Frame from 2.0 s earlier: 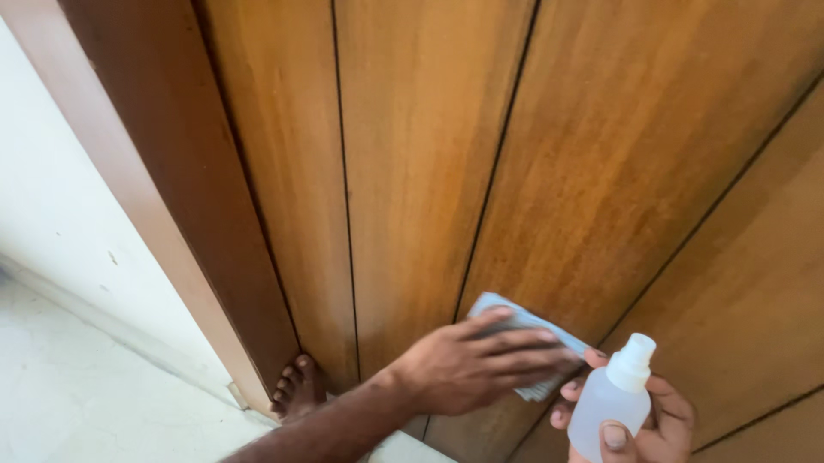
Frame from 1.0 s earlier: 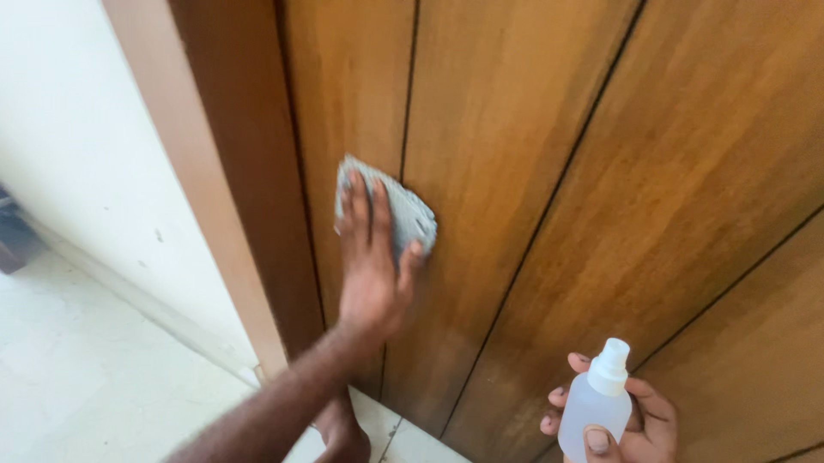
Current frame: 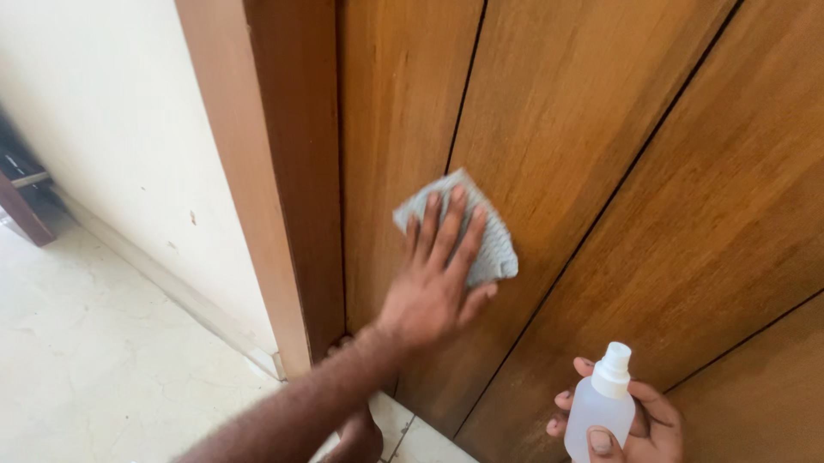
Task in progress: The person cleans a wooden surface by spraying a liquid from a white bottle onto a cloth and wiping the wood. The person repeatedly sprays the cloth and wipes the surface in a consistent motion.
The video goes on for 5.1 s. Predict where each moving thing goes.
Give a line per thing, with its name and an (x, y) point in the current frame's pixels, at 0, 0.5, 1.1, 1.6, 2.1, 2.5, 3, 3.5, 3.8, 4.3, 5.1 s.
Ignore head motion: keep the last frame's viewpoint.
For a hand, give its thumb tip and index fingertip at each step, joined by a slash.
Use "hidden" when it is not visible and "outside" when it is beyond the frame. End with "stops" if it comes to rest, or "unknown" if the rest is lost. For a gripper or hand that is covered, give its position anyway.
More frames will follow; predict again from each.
light blue-grey cloth: (457, 231) (432, 247) (422, 240) (496, 212) (603, 360) (525, 241) (654, 355) (614, 366) (625, 268) (614, 364) (517, 234)
white spray bottle: (603, 409) (610, 414) (623, 421) (654, 427) (681, 435) (692, 437) (708, 449) (697, 445) (707, 449) (689, 453) (667, 431)
left hand: (490, 280)/(472, 208) (475, 275)/(423, 216) (470, 270)/(424, 210) (515, 269)/(532, 208) (596, 442)/(653, 414) (528, 277)/(579, 232) (579, 382)/(664, 398) (591, 442)/(655, 405) (613, 343)/(667, 289) (577, 416)/(638, 391) (523, 287)/(552, 231)
right hand: (603, 426)/(616, 372) (612, 436)/(635, 382) (621, 435)/(648, 384) (656, 451)/(690, 404) (686, 454)/(717, 419) (697, 459)/(726, 421) outside/(725, 419) outside/(736, 427) outside/(743, 437) outside/(720, 430) (669, 454)/(700, 417)

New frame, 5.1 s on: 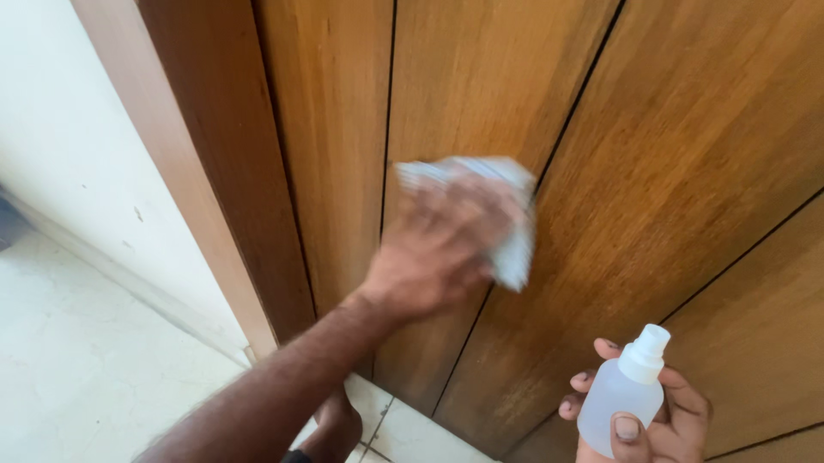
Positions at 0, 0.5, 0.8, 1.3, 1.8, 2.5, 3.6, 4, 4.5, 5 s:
light blue-grey cloth: (472, 213) (465, 255) (340, 195) (350, 148) (485, 258) (475, 266) (410, 186) (559, 317) (426, 243) (562, 360)
white spray bottle: (623, 394) (594, 389) (576, 384) (571, 381) (588, 388) (608, 396) (624, 399) (625, 397) (660, 405) (667, 407)
left hand: (484, 265)/(503, 207) (477, 309)/(493, 248) (379, 215)/(329, 162) (392, 186)/(346, 127) (499, 324)/(513, 257) (506, 330)/(502, 252) (458, 226)/(418, 156) (578, 410)/(627, 335) (477, 290)/(444, 218) (545, 423)/(605, 387)
right hand: (623, 415)/(655, 378) (597, 408)/(618, 358) (582, 397)/(591, 342) (572, 401)/(597, 352) (588, 408)/(615, 354) (605, 416)/(642, 364) (625, 418)/(662, 369) (628, 421)/(661, 377) (663, 427)/(691, 385) (673, 429)/(704, 393)

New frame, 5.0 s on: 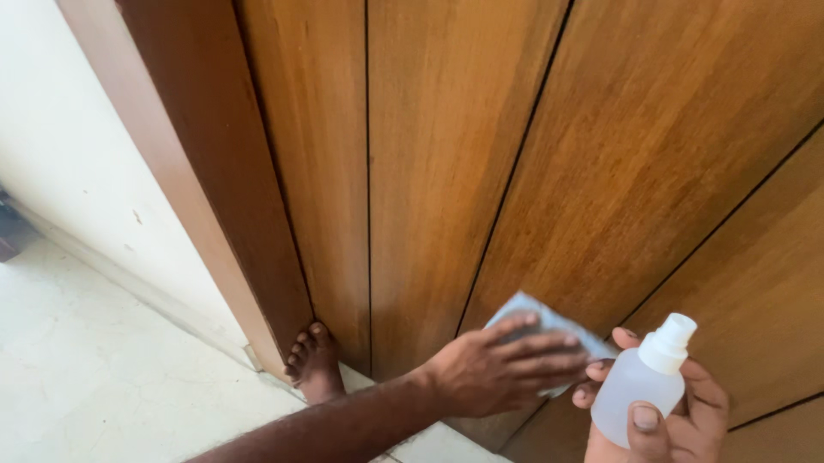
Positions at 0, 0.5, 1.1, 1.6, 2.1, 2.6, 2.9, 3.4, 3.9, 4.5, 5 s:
light blue-grey cloth: (543, 343) (535, 262) (470, 201) (505, 269) (494, 292) (390, 210) (488, 267) (401, 239) (314, 204) (331, 168) (423, 232)
white spray bottle: (641, 383) (655, 383) (610, 371) (611, 370) (600, 373) (583, 369) (582, 369) (571, 364) (563, 367) (565, 366) (557, 369)
left hand: (529, 407)/(585, 368) (551, 353)/(586, 288) (503, 274)/(513, 194) (459, 293)/(535, 284) (506, 372)/(537, 306) (436, 248)/(378, 187) (489, 341)/(521, 279) (457, 289)/(413, 214) (351, 214)/(294, 168) (375, 195)/(321, 144) (460, 289)/(449, 217)
right hand: (645, 404)/(677, 368) (660, 408)/(691, 358) (609, 390)/(638, 353) (611, 390)/(640, 352) (599, 389)/(635, 342) (580, 390)/(614, 340) (581, 387)/(610, 348) (568, 382)/(600, 341) (561, 382)/(593, 332) (564, 385)/(593, 344) (555, 385)/(589, 337)

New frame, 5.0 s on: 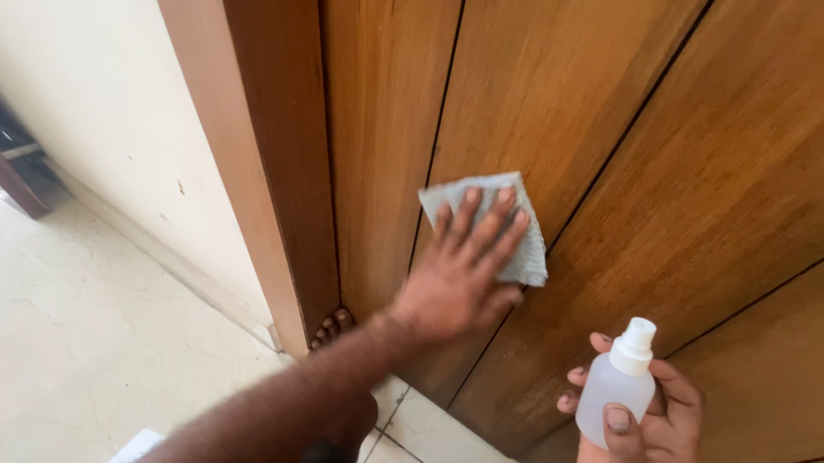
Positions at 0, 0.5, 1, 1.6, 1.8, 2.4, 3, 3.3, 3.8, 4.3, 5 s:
light blue-grey cloth: (488, 228) (461, 244) (437, 184) (491, 196) (456, 233) (607, 232) (633, 329) (512, 248) (622, 268) (534, 310) (529, 320)
white spray bottle: (618, 386) (610, 378) (632, 380) (687, 399) (683, 396) (707, 408) (696, 407) (684, 403) stops
left hand: (517, 291)/(522, 216) (506, 296)/(467, 216) (491, 233)/(451, 160) (522, 258)/(518, 180) (504, 284)/(460, 208) (596, 324)/(646, 267) (577, 387)/(646, 381) (543, 313)/(554, 239) (580, 334)/(656, 300) (526, 380)/(571, 337) (520, 391)/(560, 338)
right hand: (617, 402)/(655, 357) (606, 394)/(644, 348) (632, 399)/(668, 355) (688, 423)/(726, 378) (686, 417)/(721, 373) (709, 434)/(740, 395) (701, 429)/(730, 390) (688, 425)/(718, 388) stops

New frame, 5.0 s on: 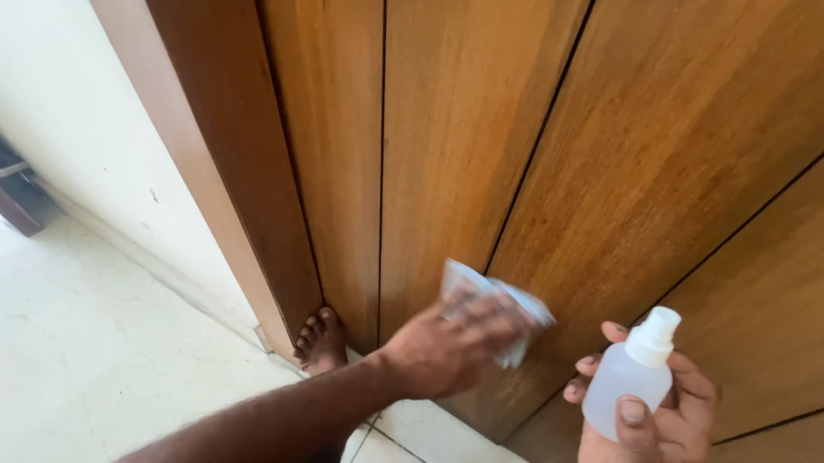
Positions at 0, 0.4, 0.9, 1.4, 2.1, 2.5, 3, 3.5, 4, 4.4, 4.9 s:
light blue-grey cloth: (494, 310) (465, 202) (493, 305) (322, 137) (364, 180) (314, 242) (295, 210) (381, 242) (389, 194) (362, 222) (467, 275)
white spray bottle: (631, 377) (629, 374) (616, 374) (687, 422) hidden outside (570, 325) (619, 311) (617, 306) (681, 324) (687, 311)
left hand: (490, 380)/(525, 325) (492, 269)/(495, 195) (481, 373)/(517, 319) (363, 146)/(303, 103) (411, 221)/(375, 142) (361, 256)/(300, 211) (329, 242)/(284, 182) (412, 276)/(385, 218) (449, 243)/(400, 178) (402, 250)/(360, 209) (501, 324)/(490, 263)
right hand: (631, 395)/(664, 357) (628, 395)/(665, 358) (615, 390)/(649, 345) (696, 455)/(725, 388) unknown

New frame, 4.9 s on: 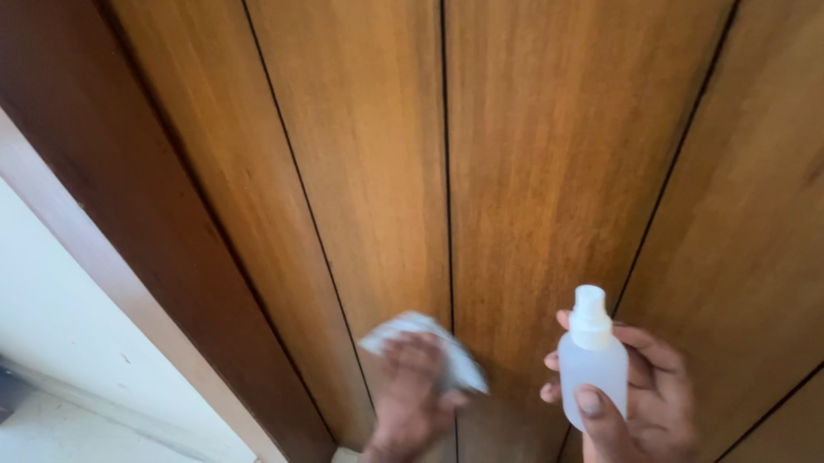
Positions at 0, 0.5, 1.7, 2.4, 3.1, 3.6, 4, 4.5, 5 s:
light blue-grey cloth: (422, 352) (481, 363) (553, 390) (527, 411) (454, 369) (502, 386) (420, 317) (333, 279) (297, 282)
white spray bottle: (592, 363) (637, 362) (714, 385) (696, 378) (666, 383) (635, 369) (597, 374) (585, 371) (579, 367)
left hand: (467, 394)/(440, 337) (536, 424)/(498, 351) (598, 462)/(588, 387) outside/(564, 404) (484, 419)/(469, 360) (520, 424)/(504, 360) (474, 364)/(427, 298) (392, 319)/(338, 266) (344, 315)/(296, 275)
right hand: (587, 390)/(618, 330) (633, 382)/(670, 330) (717, 414)/(753, 356) (699, 402)/(733, 350) (667, 408)/(704, 348) (633, 390)/(673, 337) (592, 392)/(619, 334) (586, 392)/(598, 334) (576, 385)/(586, 331)

